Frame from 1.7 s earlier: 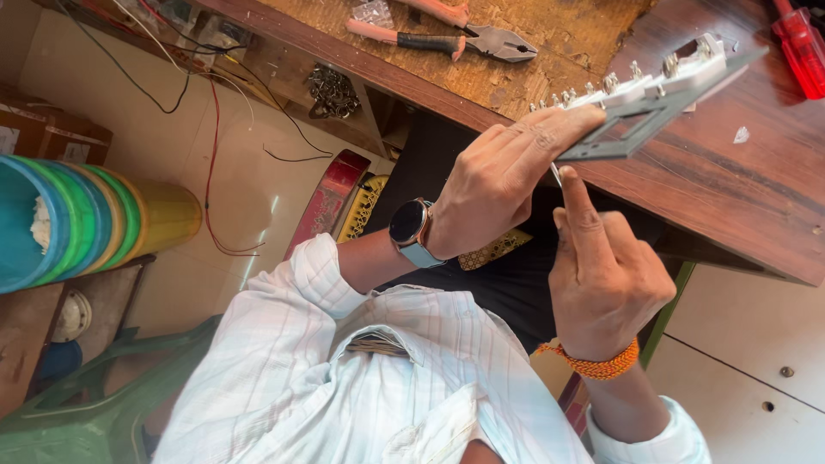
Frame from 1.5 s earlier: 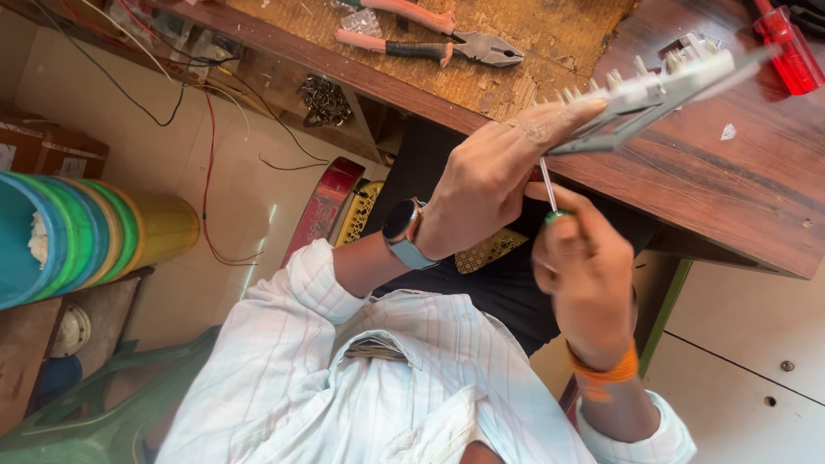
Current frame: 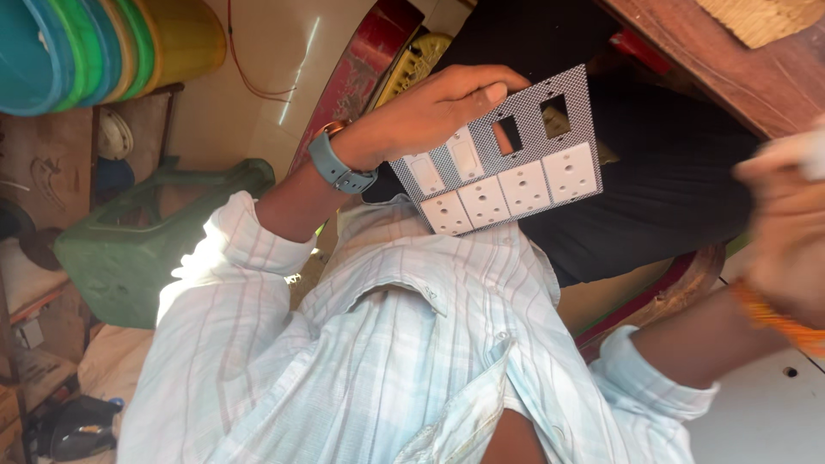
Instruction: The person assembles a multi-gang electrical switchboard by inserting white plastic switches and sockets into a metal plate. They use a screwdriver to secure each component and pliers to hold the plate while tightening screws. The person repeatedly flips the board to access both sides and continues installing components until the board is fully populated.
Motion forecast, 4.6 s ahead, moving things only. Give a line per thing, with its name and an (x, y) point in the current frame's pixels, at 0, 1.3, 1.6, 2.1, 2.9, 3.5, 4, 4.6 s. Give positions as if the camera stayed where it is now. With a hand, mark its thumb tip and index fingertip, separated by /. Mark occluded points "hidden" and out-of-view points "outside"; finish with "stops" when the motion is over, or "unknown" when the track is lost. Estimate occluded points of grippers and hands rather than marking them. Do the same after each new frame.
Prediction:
grey patterned switchboard plate: (503, 155) (478, 164) (483, 162) (482, 156) (499, 148) (505, 144) (495, 146) (524, 162)
white plastic switch: (812, 155) (488, 131) (498, 130) (533, 161) (509, 128) (518, 118) (504, 126) (531, 140)
left hand: (507, 91)/(532, 90) (495, 90)/(522, 78) (494, 75)/(508, 101) (482, 71)/(510, 94) (496, 139)/(517, 76) (506, 109)/(519, 76) (488, 113)/(509, 72) (511, 123)/(559, 91)
right hand: (720, 174)/(772, 130) (480, 150)/(495, 92) (498, 147)/(510, 68) (515, 171)/(533, 132) (527, 145)/(520, 152) (507, 138)/(532, 118) (539, 131)/(555, 125) (657, 213)/(653, 197)

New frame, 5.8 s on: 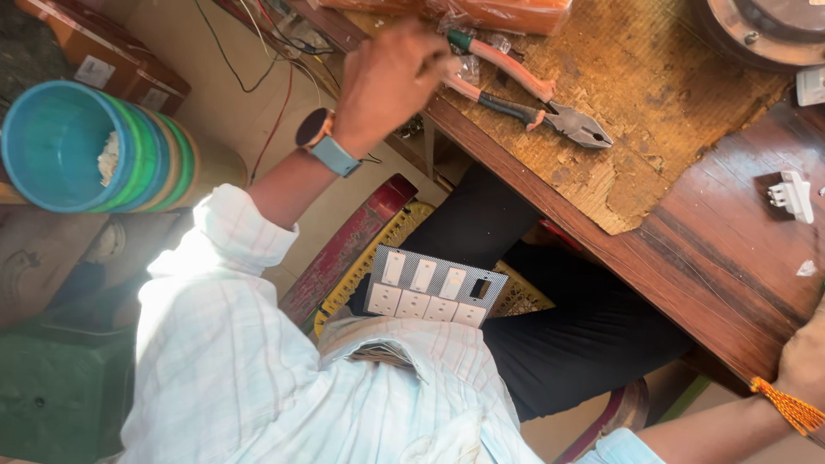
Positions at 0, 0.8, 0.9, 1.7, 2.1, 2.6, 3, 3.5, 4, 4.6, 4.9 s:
green-handled screwdriver: hidden outside (764, 255) (709, 223) (746, 230) (774, 234) (752, 222) (749, 210) (760, 208) (735, 197) (764, 211)
small clear plastic screw packet: (465, 67) (642, 127) (671, 147) (699, 157) (701, 169) (703, 184) (686, 180) (657, 191) (684, 162) (674, 158) (705, 149)
left hand: (453, 63)/(443, 56) (645, 117)/(653, 110) (677, 134)/(687, 127) (709, 155)/(699, 157) (707, 217)/(751, 222) (697, 183)/(731, 124) (676, 204)/(714, 157) (643, 203)/(739, 142) (676, 155)/(699, 139) (655, 145)/(672, 140) (704, 145)/(729, 125)
right hand: outside/(811, 287) (823, 298)/outside (753, 258)/(754, 236) (693, 225)/(697, 194) (744, 211)/(746, 174) (734, 217)/(729, 184) (706, 205)/(687, 195) (711, 193)/(687, 196) (721, 178)/(700, 176) (697, 172)/(703, 168) (725, 173)/(741, 151)

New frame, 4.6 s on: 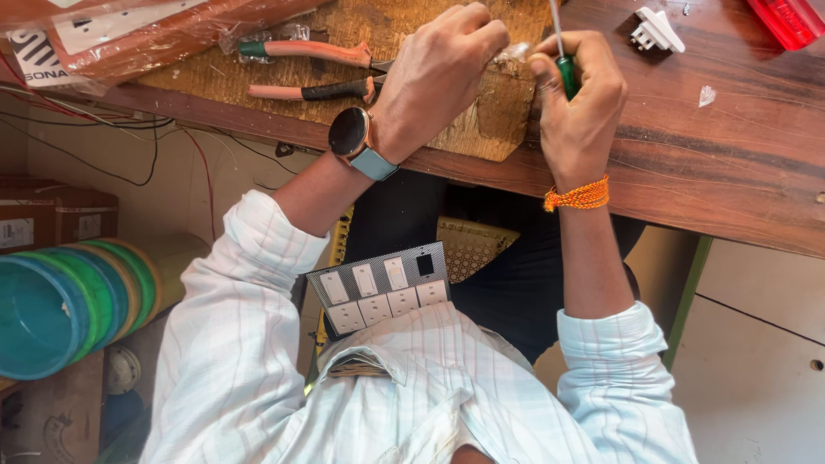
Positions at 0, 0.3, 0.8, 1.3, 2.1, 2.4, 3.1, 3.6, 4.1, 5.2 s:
green-handled screwdriver: (565, 67) (588, 68) (575, 51) (590, 60) (571, 60) (616, 33) (618, 35) (591, 40) (627, 24) (579, 52)
small clear plastic screw packet: (513, 54) (523, 34) hidden hidden hidden hidden hidden hidden hidden hidden
small metal screw: hidden hidden hidden hidden (524, 59) (545, 46) (536, 86) stops
left hand: (488, 52)/(497, 39) (516, 32)/(524, 1) unknown
right hand: (527, 60)/(545, 49) (547, 49)/(562, 16) (550, 28)/(544, 20) (556, 45)/(553, 47) (521, 45)/(530, 42) (560, 29)/outside (599, 30)/outside (614, 9)/(582, 24) (641, 5)/(602, 2) (548, 53)/(574, 37)

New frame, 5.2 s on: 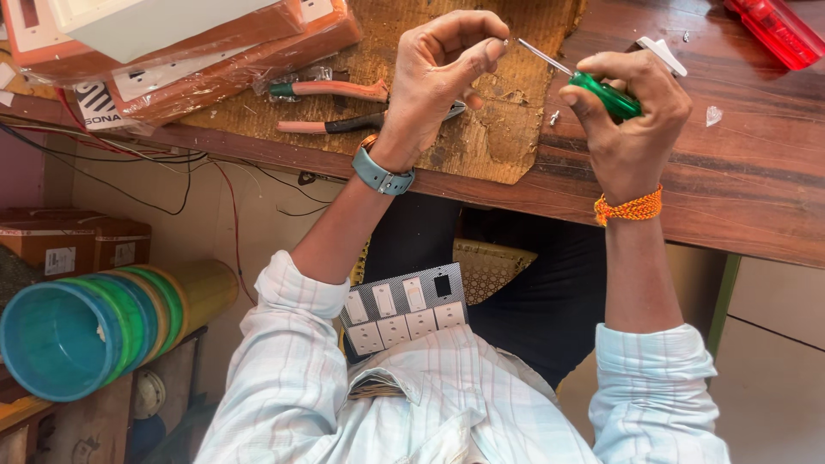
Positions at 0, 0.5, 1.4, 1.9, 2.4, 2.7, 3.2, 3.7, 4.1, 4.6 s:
green-handled screwdriver: (589, 85) (579, 90) (575, 93) (573, 93) (575, 94) (574, 87) (578, 87) (573, 90) (571, 93) (583, 93)
small metal screw: (505, 43) (507, 56) (512, 61) (511, 67) (509, 74) (506, 62) (505, 64) (507, 67) (507, 70) (512, 72)
left hand: (499, 48)/(507, 31) (498, 60)/(507, 40) (502, 68)/(507, 51) (497, 69)/(503, 61) (497, 75)/(503, 63) (495, 66)/(501, 55) (497, 67)/(502, 58) (496, 67)/(501, 61) (497, 70)/(501, 65) (502, 72)/(506, 66)
right hand: (560, 87)/(584, 71) (569, 93)/(572, 78) (572, 91)/(573, 85) (572, 87)/(575, 113) (574, 76)/(581, 95) (584, 74)/(569, 91) (561, 96)/(578, 80) (581, 79)/(569, 94) (584, 80)/(568, 106) (571, 93)/(590, 92)

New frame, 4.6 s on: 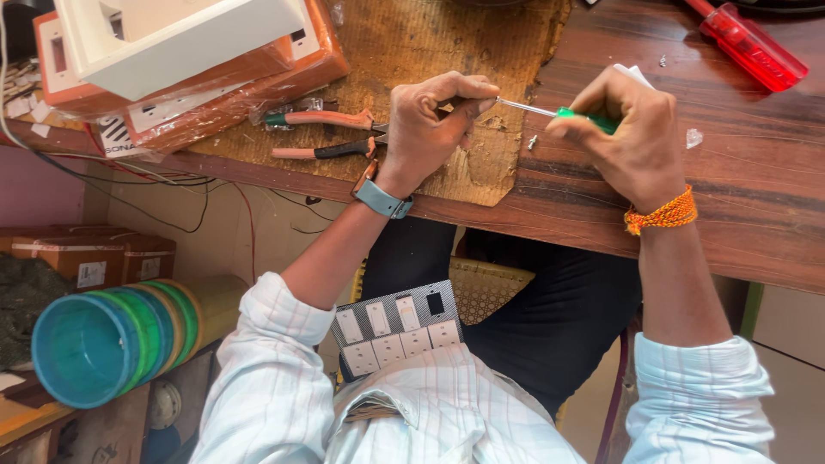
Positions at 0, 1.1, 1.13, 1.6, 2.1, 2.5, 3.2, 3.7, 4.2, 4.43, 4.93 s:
green-handled screwdriver: (567, 117) (565, 118) (565, 116) (568, 114) (567, 115) (570, 121) (561, 98) (553, 101) (563, 94) stops
small metal screw: (498, 99) (498, 97) (497, 97) (497, 97) (497, 95) (505, 100) (511, 96) (511, 94) (514, 89) (518, 88) (512, 86)
left hand: (488, 100)/(491, 94) (488, 99)/(492, 93) (488, 99)/(492, 92) (486, 97)/(491, 91) (485, 96)/(490, 89) (493, 99)/(498, 93) (507, 105)/(507, 82) (507, 94)/(499, 83) (513, 103)/(511, 78) (509, 93)/(508, 84) (519, 99)/(501, 76)
right hand: (554, 119)/(575, 115) (553, 119)/(566, 116) (552, 124)/(572, 111) (551, 125)/(568, 104) (554, 122)/(562, 106) (545, 115)/(576, 110) (514, 101)/(520, 94) (511, 101)/(521, 97) (525, 82)/(527, 89) stops

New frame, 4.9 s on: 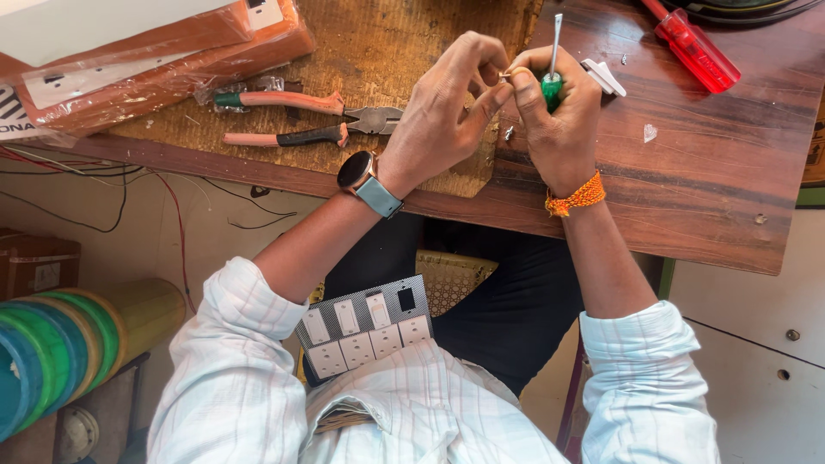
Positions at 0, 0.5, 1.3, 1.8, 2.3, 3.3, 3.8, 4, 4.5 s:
grey patterned switchboard plate: (365, 327) (365, 327) (365, 327) (366, 305) (380, 300) (384, 298) (378, 302) stops
green-handled screwdriver: (552, 82) (549, 85) (547, 84) hidden hidden (402, 284) (390, 255) (393, 258) (384, 241)
white plastic switch: (378, 311) (378, 311) (378, 311) (370, 292) (379, 286) (389, 279) stops
left hand: (513, 88)/(496, 62) (502, 81)/(493, 78) (507, 69)/(488, 83) (376, 260)/(359, 257) (356, 256)/(338, 258) (363, 251)/(353, 258) (349, 247)/(349, 265) (345, 247)/(345, 270) (353, 237)/(357, 255)

